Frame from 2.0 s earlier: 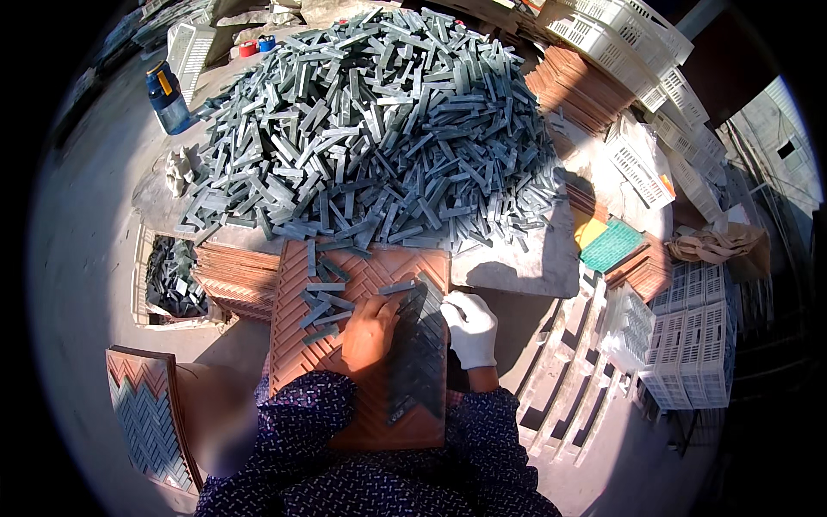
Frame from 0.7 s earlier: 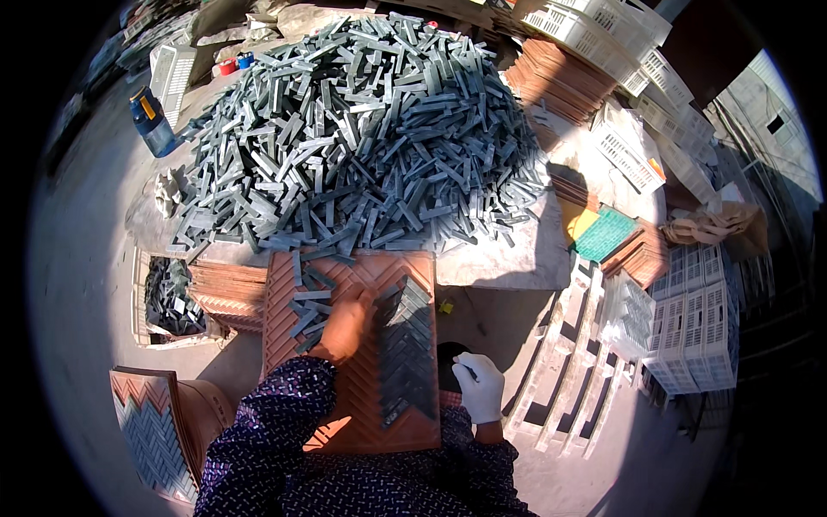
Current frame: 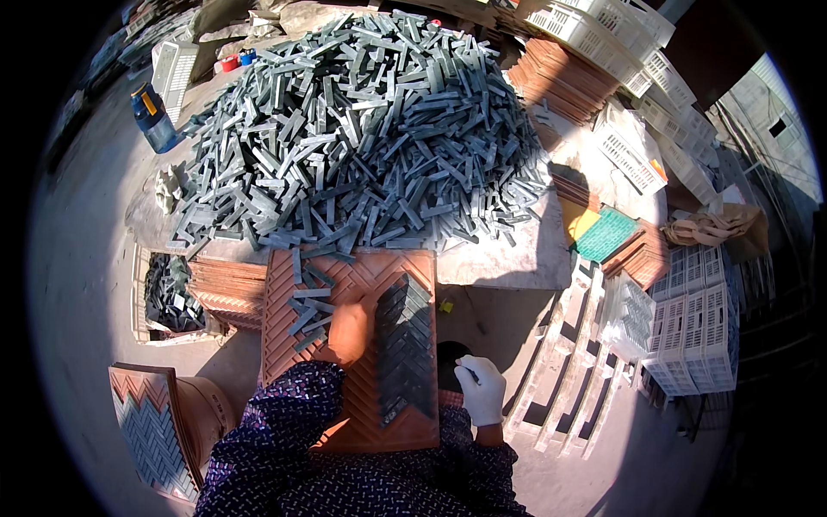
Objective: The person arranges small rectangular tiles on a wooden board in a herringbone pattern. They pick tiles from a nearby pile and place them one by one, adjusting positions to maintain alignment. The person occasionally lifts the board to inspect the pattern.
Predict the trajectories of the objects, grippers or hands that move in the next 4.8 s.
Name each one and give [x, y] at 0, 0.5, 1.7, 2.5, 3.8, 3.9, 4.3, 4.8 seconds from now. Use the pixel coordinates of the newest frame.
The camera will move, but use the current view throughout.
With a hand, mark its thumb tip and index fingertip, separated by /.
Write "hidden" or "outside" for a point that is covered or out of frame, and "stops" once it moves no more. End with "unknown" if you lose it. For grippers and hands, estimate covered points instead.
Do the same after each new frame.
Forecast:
gray rectangular tile: [342, 257] [345, 255] [384, 285] [388, 282] hidden hidden hidden hidden
gray rectangular tile: hidden hidden hidden hidden [344, 330] [368, 358] [362, 414] [367, 405]
gray rectangular tile: hidden hidden hidden hidden [321, 337] [326, 338] [329, 384] [344, 412]
left hand: [373, 306]/[378, 295] [365, 275]/[364, 261] [372, 283]/[379, 271] [381, 296]/[387, 275] [316, 350]/[310, 333] [319, 353]/[314, 337] [320, 397]/[318, 379] [334, 429]/[331, 413]
right hand: [459, 368]/[462, 360] [462, 368]/[465, 360] [464, 369]/[468, 362] [467, 372]/[471, 364] [361, 337]/[362, 325] [378, 363]/[380, 350] [375, 421]/[380, 414] [367, 412]/[376, 403]

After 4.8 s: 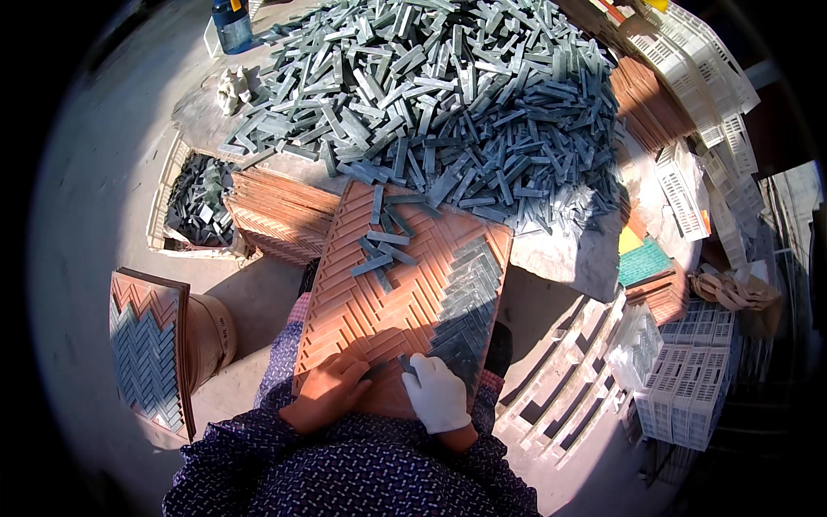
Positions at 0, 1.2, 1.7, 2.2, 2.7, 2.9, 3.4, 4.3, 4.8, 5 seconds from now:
gray rectangular tile: [382, 278] [382, 278] [382, 278] [382, 278] [403, 306] [412, 349] [407, 358] [413, 364] stops
gray rectangular tile: [371, 265] [371, 265] [371, 265] [371, 265] [368, 285] [381, 340] [387, 348] stops
gray rectangular tile: [397, 255] [397, 255] [397, 255] [397, 255] [397, 255] [397, 255] [397, 255] [397, 255] [401, 257] [415, 311]
left hand: [366, 386]/[368, 368] [373, 378]/[374, 363] [374, 375]/[375, 362] [378, 343]/[376, 332] [359, 303]/[359, 286] [371, 349]/[371, 335] [374, 359]/[375, 343] [364, 362]/[377, 343] [363, 275]/[374, 254] [360, 267]/[370, 252]
right hand: [404, 374]/[416, 367] [404, 369]/[412, 365] [404, 369]/[409, 362] [400, 297]/[409, 282] [408, 318]/[413, 299] [417, 359]/[425, 350] [412, 366]/[422, 362] [402, 332]/[402, 323] [412, 274]/[416, 259] [422, 320]/[424, 307]

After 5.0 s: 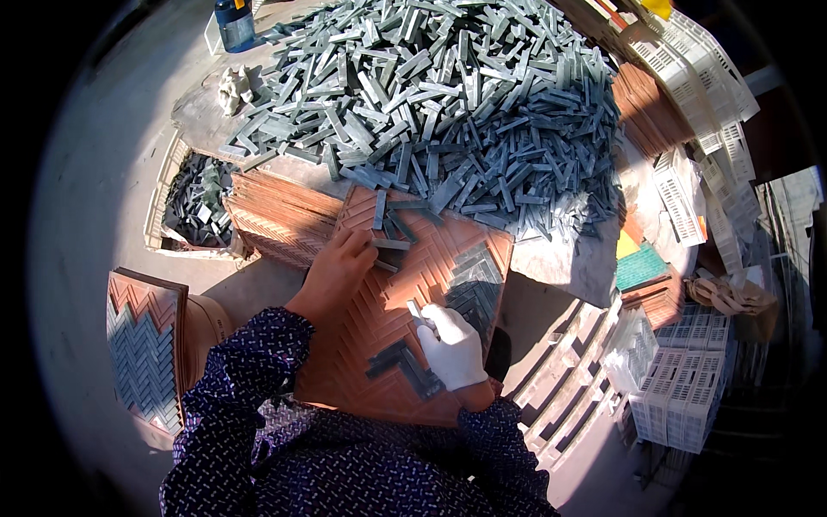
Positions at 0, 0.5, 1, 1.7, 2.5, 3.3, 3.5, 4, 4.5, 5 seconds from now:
gray rectangular tile: [417, 315] [412, 333] [412, 349] hidden hidden hidden hidden hidden hidden hidden
gray rectangular tile: [384, 265] [395, 298] [391, 336] [387, 343] [391, 343] [391, 343] [391, 343] hidden hidden hidden
gray rectangular tile: [392, 244] [392, 244] [392, 244] [392, 244] [392, 244] [389, 262] [377, 279] [384, 324] [389, 330] [397, 325]
gray rectangular tile: hidden [391, 255] [391, 255] [391, 255] [396, 256] [415, 325] [411, 322] [416, 332] hidden hidden
left hand: [363, 271]/[373, 256] [371, 312]/[377, 298] [375, 356]/[378, 344] [368, 351]/[377, 339] [370, 349]/[385, 335] [373, 265]/[381, 251] [364, 291]/[368, 274] [373, 336]/[376, 324] [376, 341]/[377, 325] [388, 336]/[389, 323]
right hand: [424, 325]/[426, 311] [413, 344]/[420, 332] [415, 345]/[409, 323] [402, 338]/[398, 329] [408, 246]/[402, 230] [424, 329]/[424, 319] [413, 327]/[410, 311] [418, 335]/[413, 318] [417, 320]/[416, 309] [434, 301]/[435, 292]

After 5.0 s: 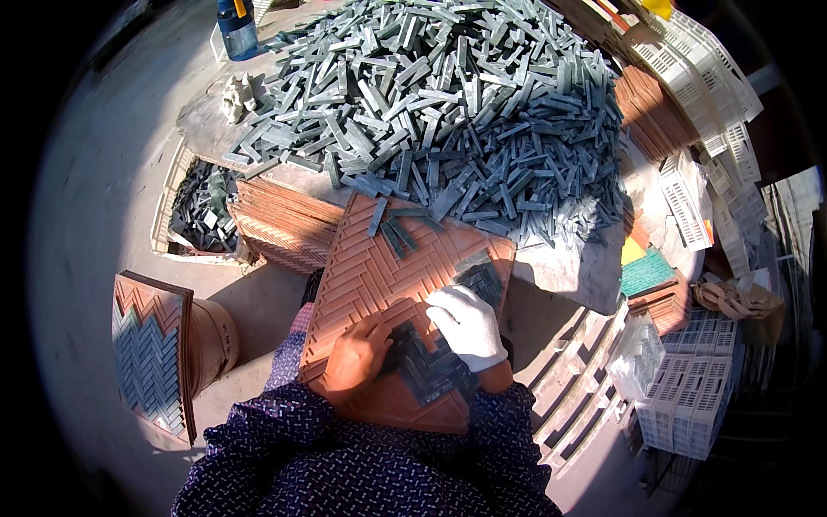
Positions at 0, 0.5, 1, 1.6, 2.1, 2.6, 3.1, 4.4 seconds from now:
gray rectangular tile: [393, 240] [393, 240] [400, 234] [423, 315] [416, 303] [397, 292] [351, 303] [333, 310]
gray rectangular tile: [403, 234] [403, 234] [411, 231] [429, 317] [411, 314] [378, 318] stops
left hand: [388, 344]/[388, 330] [390, 342]/[389, 328] [385, 345]/[388, 328] [397, 332]/[400, 317] [403, 316]/[415, 302] [376, 298]/[371, 285] [330, 311]/[326, 296] [318, 313]/[313, 304]
right hand: [432, 309]/[433, 300] [418, 275]/[419, 267] [405, 246]/[415, 227] [428, 323]/[435, 312] [428, 315]/[429, 297] [419, 315]/[425, 300] [419, 321]/[419, 306] [410, 315]/[412, 305]

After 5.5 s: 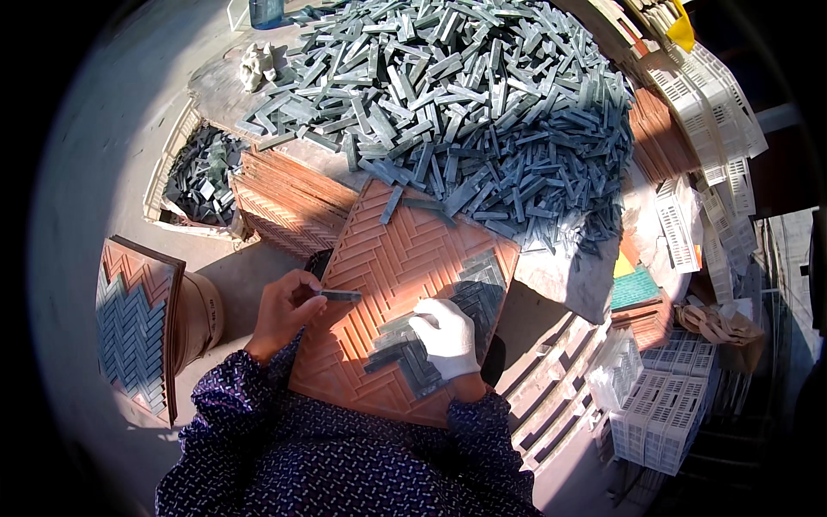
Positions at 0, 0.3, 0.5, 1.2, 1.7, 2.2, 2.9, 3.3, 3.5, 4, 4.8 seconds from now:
gray rectangular tile: [339, 296] [352, 303] [386, 312] [399, 312] [401, 314] [401, 314] hidden hidden hidden hidden hidden
gray rectangular tile: [392, 204] [392, 204] [392, 204] [392, 204] [396, 203] [388, 236] [403, 296] [410, 296] [408, 297] hidden hidden
dark gray rectangular tile: [421, 204] [421, 204] [421, 204] [421, 204] [421, 204] [421, 204] [421, 204] [421, 204] [421, 204] [425, 226] [433, 282]
gray rectangular tile: [445, 218] [445, 218] [445, 218] [445, 218] [448, 230] [428, 292] [439, 304] [436, 305] hidden hidden hidden
left hand: [320, 299]/[315, 288] [337, 306]/[332, 297] [367, 318]/[360, 309] [379, 321]/[375, 311] [391, 241]/[386, 224] [376, 252]/[371, 236] [387, 308]/[388, 292] [392, 307]/[392, 297] [391, 303]/[392, 295] [383, 311]/[396, 295] [389, 310]/[403, 293]
right hand: [416, 316]/[421, 306] [412, 318]/[416, 306] [442, 312]/[449, 304] [447, 297]/[451, 289] [446, 244]/[456, 240] [426, 301]/[433, 292] [441, 297]/[445, 276] [437, 300]/[436, 284] [421, 291]/[418, 287] [416, 240]/[422, 231] [431, 282]/[429, 274]

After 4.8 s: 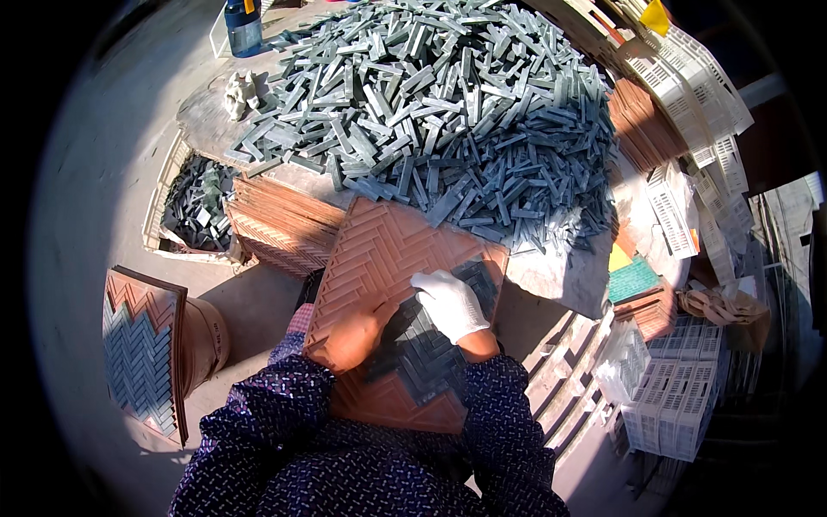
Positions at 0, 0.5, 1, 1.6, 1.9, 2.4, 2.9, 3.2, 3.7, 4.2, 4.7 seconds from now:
dark gray rectangular tile: [416, 292] [434, 301] hidden hidden hidden hidden hidden hidden hidden hidden hidden
small bunch of gray tiles: hidden hidden hidden hidden hidden hidden [446, 200] [415, 260] [402, 269] stops
handful of gray tiles: hidden hidden hidden hidden hidden hidden hidden hidden [439, 184] [441, 189] [426, 222]
left hand: [383, 323]/[395, 306] [379, 319]/[404, 299] [397, 341]/[419, 305] [396, 338]/[424, 297] [395, 341]/[421, 300] [399, 353]/[402, 294] [405, 357]/[403, 305] [385, 311]/[384, 278] [398, 199]/[389, 157] [419, 204]/[427, 165] [375, 251]/[389, 227]
right hand: [422, 293]/[420, 285] [429, 308]/[426, 287] [489, 350]/[495, 334] [493, 360]/[499, 349] [490, 360]/[495, 348] [464, 260]/[470, 248] [432, 210]/[452, 198] [408, 257]/[420, 245] [461, 212]/[502, 182] [452, 206]/[473, 180] [461, 237]/[462, 221]

